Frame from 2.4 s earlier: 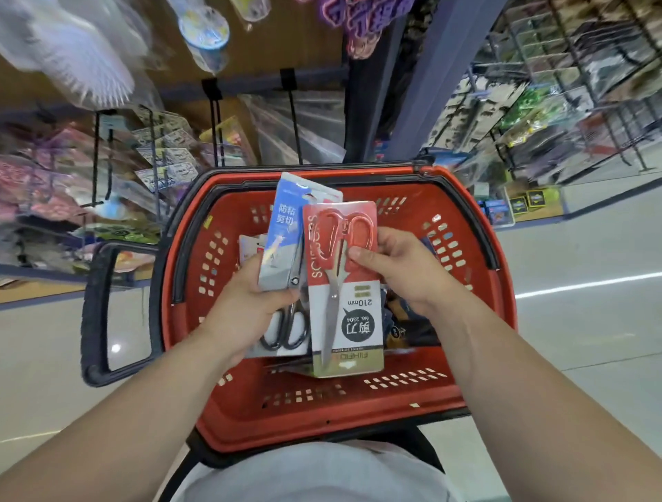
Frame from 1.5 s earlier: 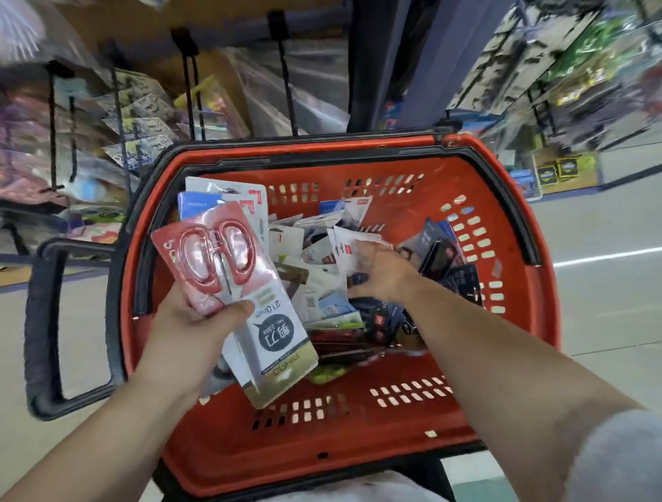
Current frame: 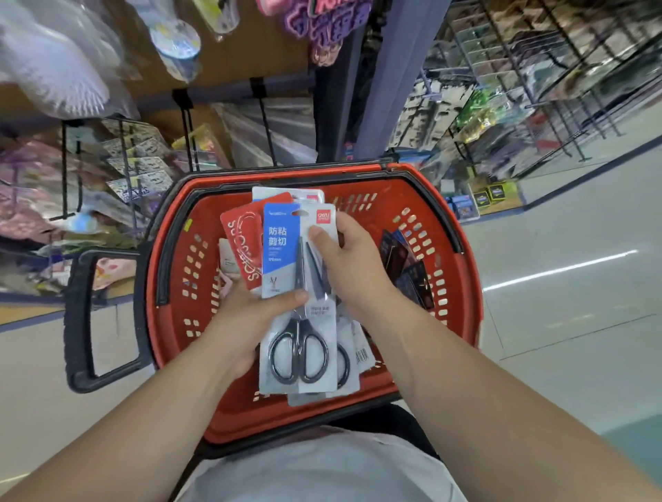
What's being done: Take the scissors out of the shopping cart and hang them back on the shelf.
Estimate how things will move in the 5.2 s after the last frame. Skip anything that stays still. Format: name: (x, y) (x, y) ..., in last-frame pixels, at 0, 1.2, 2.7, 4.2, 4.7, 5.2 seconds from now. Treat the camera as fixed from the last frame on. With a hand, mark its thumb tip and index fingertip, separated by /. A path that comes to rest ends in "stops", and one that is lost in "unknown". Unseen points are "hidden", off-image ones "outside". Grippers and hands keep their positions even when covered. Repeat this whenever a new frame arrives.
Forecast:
red-and-white AIHAO scissors pack: (244, 243) (230, 264) (174, 256) (216, 253) (81, 254) outside
dark blue and yellow scissors pack: (398, 264) (393, 288) (348, 264) (384, 264) (325, 193) outside
blue-and-white pack of black scissors: (299, 298) (282, 296) (244, 286) (295, 280) (209, 261) outside
blue-and-white pack of black scissors: (345, 357) (338, 318) (313, 315) (363, 366) (239, 205) outside
scissors pack with yellow sticker on back: (362, 347) (365, 312) (344, 296) hidden hidden hidden
HOME red-handled scissors pack: (290, 194) (257, 210) (198, 183) (242, 170) (70, 126) hidden
left hand: (316, 299)/(300, 272) (288, 294)/(282, 271) (255, 284)/(252, 260) (297, 270)/(287, 253) (214, 248)/(220, 226) outside
right hand: (314, 224)/(305, 219) (408, 301)/(406, 276) (341, 216)/(340, 220) (294, 158)/(306, 176) (307, 193)/(303, 151) outside

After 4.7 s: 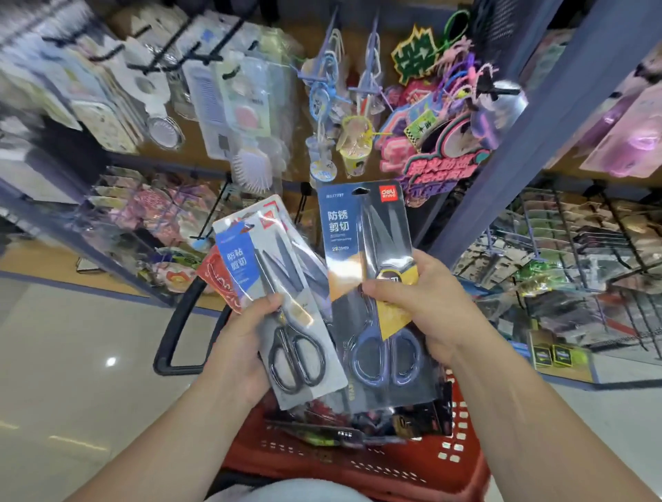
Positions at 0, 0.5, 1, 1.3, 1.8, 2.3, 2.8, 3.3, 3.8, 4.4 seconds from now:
red-and-white AIHAO scissors pack: (218, 275) (28, 227) outside outside outside outside outside outside outside outside
dark blue and yellow scissors pack: (374, 295) (112, 252) outside outside outside outside outside outside outside outside
blue-and-white pack of black scissors: (281, 308) (112, 262) outside outside outside outside outside outside outside outside
blue-and-white pack of black scissors: (316, 279) (165, 262) outside outside outside outside outside outside outside outside
left hand: (291, 302)/(297, 287) (115, 250)/(148, 243) outside outside outside outside outside outside outside outside
right hand: (362, 291)/(370, 264) (156, 251)/(168, 222) (15, 113)/(5, 103) outside outside outside outside outside outside outside

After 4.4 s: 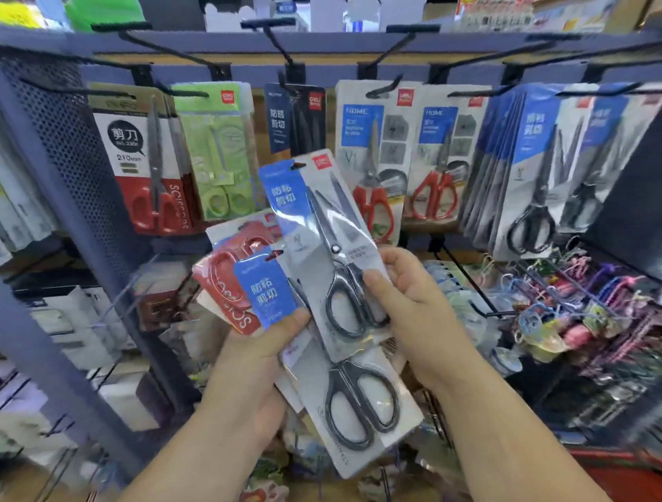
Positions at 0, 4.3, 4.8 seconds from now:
blue-and-white pack of black scissors: (326, 362) (562, 195) (527, 174)
right hand: (368, 270)/(360, 266) (619, 193)/(595, 204) (556, 179)/(580, 204)

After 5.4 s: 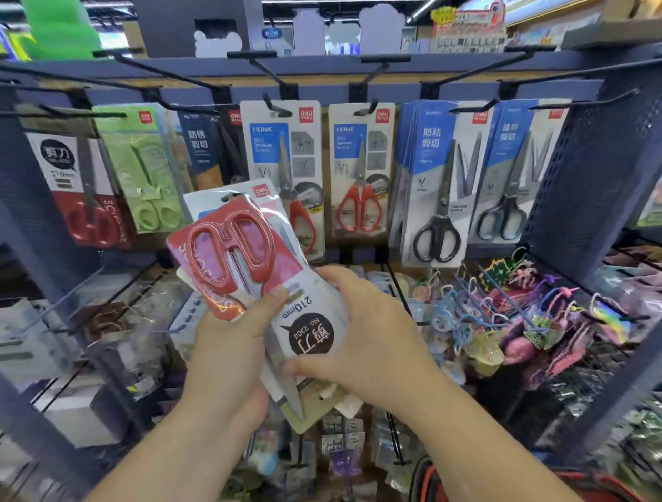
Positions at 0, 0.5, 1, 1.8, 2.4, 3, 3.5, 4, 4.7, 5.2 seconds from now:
red-and-white AIHAO scissors pack: (267, 305) (269, 301) (256, 285) (64, 291) (34, 271) (74, 265) (113, 265) (34, 225) (54, 188) (101, 186)
scissors pack with yellow sticker on back: hidden (205, 302) (188, 336) outside outside outside outside outside outside outside
HOME red-handled scissors pack: (233, 194) hidden hidden hidden hidden hidden outside outside outside outside
left hand: (288, 290)/(284, 268) (258, 298)/(271, 291) (199, 316)/(207, 297) outside outside outside outside outside outside outside
right hand: (278, 367)/(304, 280) (291, 331)/(300, 314) (262, 313)/(273, 296) (67, 350)/(70, 343) (27, 301)/(24, 280) (48, 315)/(67, 298) (93, 231)/(74, 241) outside outside/(7, 135) (67, 163)/(72, 180)

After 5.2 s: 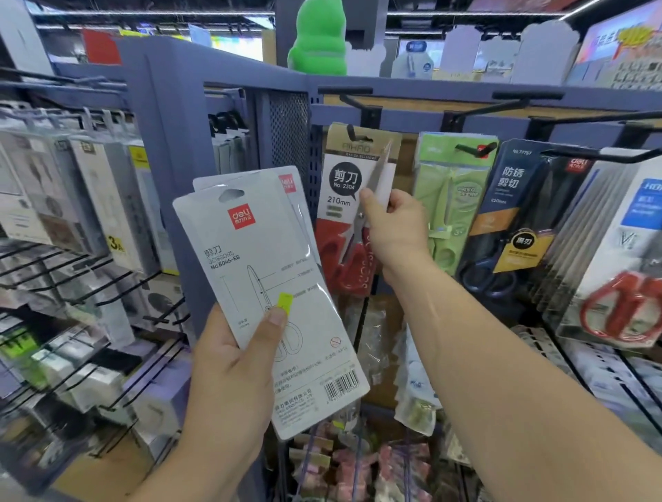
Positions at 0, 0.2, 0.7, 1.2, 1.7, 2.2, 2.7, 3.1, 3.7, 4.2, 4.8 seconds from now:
scissors pack with yellow sticker on back: (271, 302) (276, 310) (354, 356) (534, 404) outside outside outside outside outside outside outside
blue-and-white pack of black scissors: hidden hidden (305, 307) (418, 419) (555, 446) (659, 485) outside outside outside outside outside
HOME red-handled scissors pack: (281, 186) (291, 188) (296, 267) (384, 287) (495, 293) (591, 294) (633, 268) outside outside (659, 243) (648, 374)
left hand: (278, 315)/(273, 280) (281, 319)/(277, 282) (341, 346)/(343, 324) (432, 404)/(436, 368) (606, 444)/(612, 411) outside outside outside outside outside outside
right hand: (364, 187)/(363, 205) (359, 220)/(379, 200) (345, 392)/(381, 349) (515, 427)/(530, 401) outside outside outside outside outside outside outside

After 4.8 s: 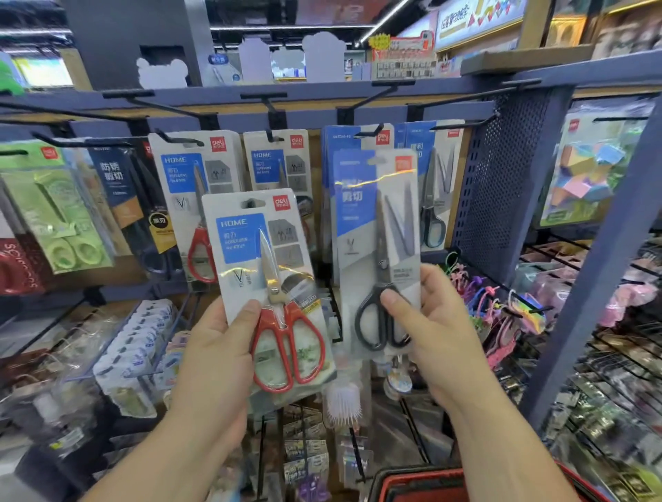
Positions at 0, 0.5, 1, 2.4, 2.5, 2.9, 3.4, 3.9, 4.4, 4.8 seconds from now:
blue-and-white pack of black scissors: (378, 252) (384, 217) (378, 222) (377, 200) (376, 199) (373, 200) (373, 209) (373, 209) hidden hidden
HOME red-handled scissors pack: (269, 298) (257, 299) (250, 299) (221, 237) (223, 236) (225, 215) (225, 217) (225, 217) hidden hidden
left hand: (254, 298)/(265, 281) (239, 297)/(252, 279) (232, 297)/(246, 279) (164, 235)/(179, 226) (168, 235)/(183, 227) (183, 220)/(197, 222) (169, 270)/(161, 272) (297, 497)/(291, 455) outside outside
right hand: (382, 296)/(390, 275) (385, 261)/(395, 244) (380, 251)/(400, 223) (337, 248)/(374, 206) (335, 248)/(373, 204) (333, 249)/(371, 203) (348, 290)/(382, 241) outside outside outside

